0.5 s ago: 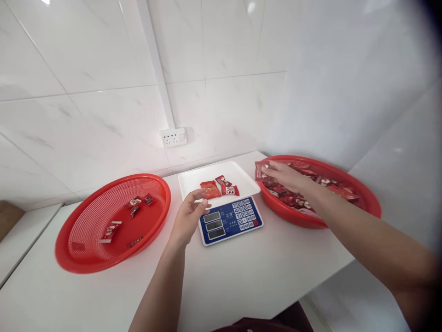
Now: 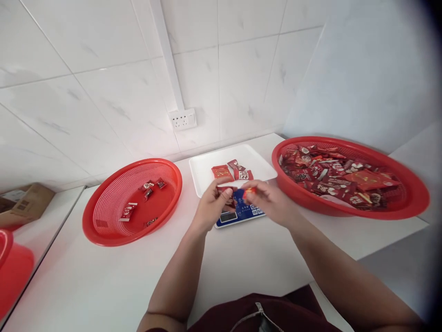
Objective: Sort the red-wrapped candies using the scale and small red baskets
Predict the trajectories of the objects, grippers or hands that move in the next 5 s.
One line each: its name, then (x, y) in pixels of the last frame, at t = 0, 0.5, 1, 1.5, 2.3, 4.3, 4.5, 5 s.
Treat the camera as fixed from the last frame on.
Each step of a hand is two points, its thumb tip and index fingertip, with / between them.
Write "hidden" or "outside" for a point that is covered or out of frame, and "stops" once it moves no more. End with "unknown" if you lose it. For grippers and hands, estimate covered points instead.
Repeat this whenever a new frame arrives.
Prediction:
dark red candy packet: (227, 196) (186, 176) (201, 179) (209, 184) stops
small red and gold candy: (249, 194) (272, 193) (255, 189) (307, 159) hidden hidden hidden hidden
left hand: (233, 187)/(229, 178) (191, 175)/(182, 167) (207, 179)/(200, 170) (216, 179)/(204, 168) (214, 178)/(202, 166) (218, 179)/(209, 172) stops
right hand: (245, 194)/(241, 191) (265, 197)/(267, 184) (252, 196)/(250, 183) (301, 167)/(296, 151) (313, 156)/(318, 160) (285, 165)/(286, 167) (292, 159)/(288, 156) (245, 159)/(239, 155)

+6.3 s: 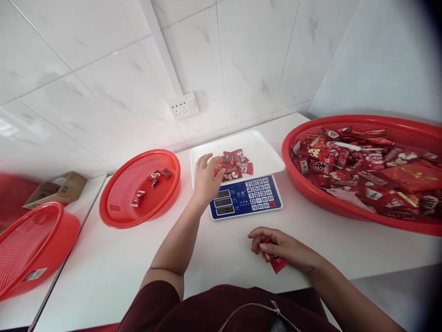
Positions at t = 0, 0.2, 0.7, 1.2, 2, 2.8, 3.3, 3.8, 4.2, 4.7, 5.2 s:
red plastic basket: (31, 249) (31, 249) (31, 249) (31, 249) (31, 249) (40, 240) (136, 182) (141, 185) stops
red plastic basket: (140, 188) (140, 188) (140, 188) (140, 188) (122, 191) (69, 226) (6, 267) stops
red candy with dark center: (276, 260) (274, 257) (265, 257) (250, 255) (251, 258) stops
small dark red candy: (231, 158) (231, 158) (231, 158) (231, 158) (231, 158) (231, 158) (231, 158) (231, 158) (227, 158) (194, 165) (163, 171)
left hand: (223, 169)/(224, 159) (228, 200)/(231, 194) (254, 249)/(259, 234) (243, 245)/(248, 240) (157, 195)/(150, 185) (109, 213)/(97, 210) (157, 200)/(155, 194) (219, 175)/(218, 161) (234, 157)/(231, 151) (185, 157)/(189, 153) (215, 171)/(215, 155)
right hand: (258, 244)/(249, 239) (259, 243)/(248, 235) (252, 250)/(243, 219) (238, 249)/(234, 217) (239, 254)/(226, 227) (239, 257)/(226, 236) (239, 257)/(226, 237) (238, 260)/(225, 240) (241, 259)/(228, 240) (240, 256)/(228, 239) (240, 253)/(230, 236)

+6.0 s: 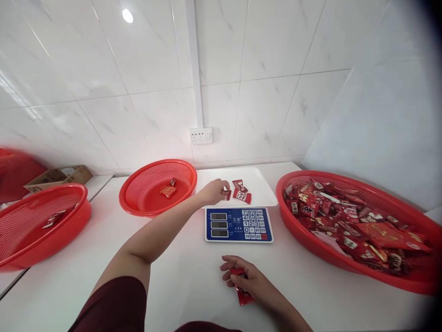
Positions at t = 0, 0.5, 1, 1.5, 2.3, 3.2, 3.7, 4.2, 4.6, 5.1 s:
red candy packet with white label: (242, 196) (243, 196) (203, 194) (163, 193) stops
dark red candy packet: (225, 194) (149, 198) stops
red candy with dark center: (242, 287) (242, 287) (241, 288) (243, 288) (241, 286) (234, 192) stops
left hand: (221, 193)/(226, 190) (241, 198)/(241, 191) (199, 170)/(202, 163) (243, 190)/(242, 188) (164, 206)/(170, 197) (204, 188)/(207, 184) (203, 190)/(206, 188) stops
right hand: (230, 274)/(221, 259) (229, 275)/(220, 260) (228, 278)/(218, 262) (230, 275)/(220, 261) (229, 276)/(221, 261) (287, 203)/(277, 193) unknown

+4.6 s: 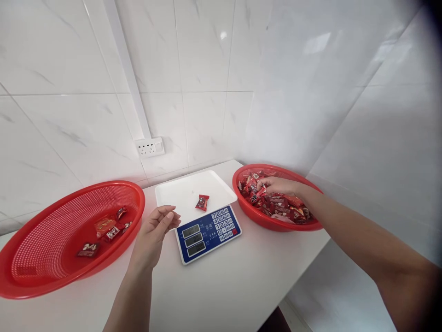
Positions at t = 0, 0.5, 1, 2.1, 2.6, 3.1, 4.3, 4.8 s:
left hand: (172, 212)/(173, 209) (171, 212)/(172, 208) (171, 212)/(173, 208) (175, 214)/(177, 210) (178, 214)/(180, 210) stops
right hand: (266, 194)/(260, 191) (261, 192)/(255, 191) (250, 204)/(241, 193) unknown

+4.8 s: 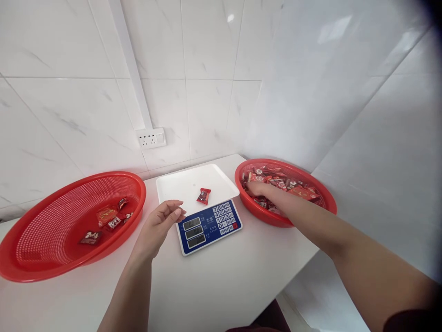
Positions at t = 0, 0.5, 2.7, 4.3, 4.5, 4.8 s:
light red candy packet: hidden hidden (250, 190) (205, 179) stops
left hand: (181, 209)/(183, 204) (179, 209)/(181, 206) (166, 204)/(168, 200) (172, 204)/(171, 201) stops
right hand: (241, 193)/(241, 189) (247, 195)/(247, 195) (252, 197)/(252, 196) unknown

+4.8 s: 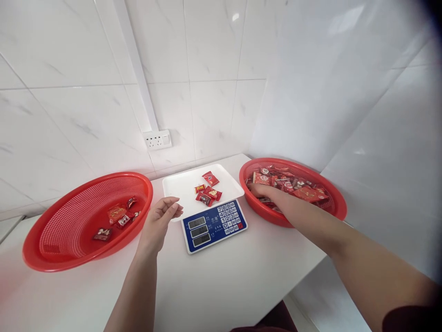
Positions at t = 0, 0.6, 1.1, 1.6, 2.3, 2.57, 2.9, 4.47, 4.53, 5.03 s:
shiny red and gold candy packet: hidden hidden (232, 185) (191, 207) (169, 202) (170, 202) (166, 203) (219, 275) (221, 270) (221, 271)
maroon candy packet: hidden hidden (227, 180) (182, 211) (154, 208) (155, 207) (150, 209) hidden (168, 216) (192, 200)
left hand: (178, 202)/(178, 201) (174, 202)/(176, 200) (181, 204)/(182, 196) (196, 210)/(193, 196) (168, 202)/(161, 190) (169, 202)/(162, 190) (165, 202)/(157, 188) unknown

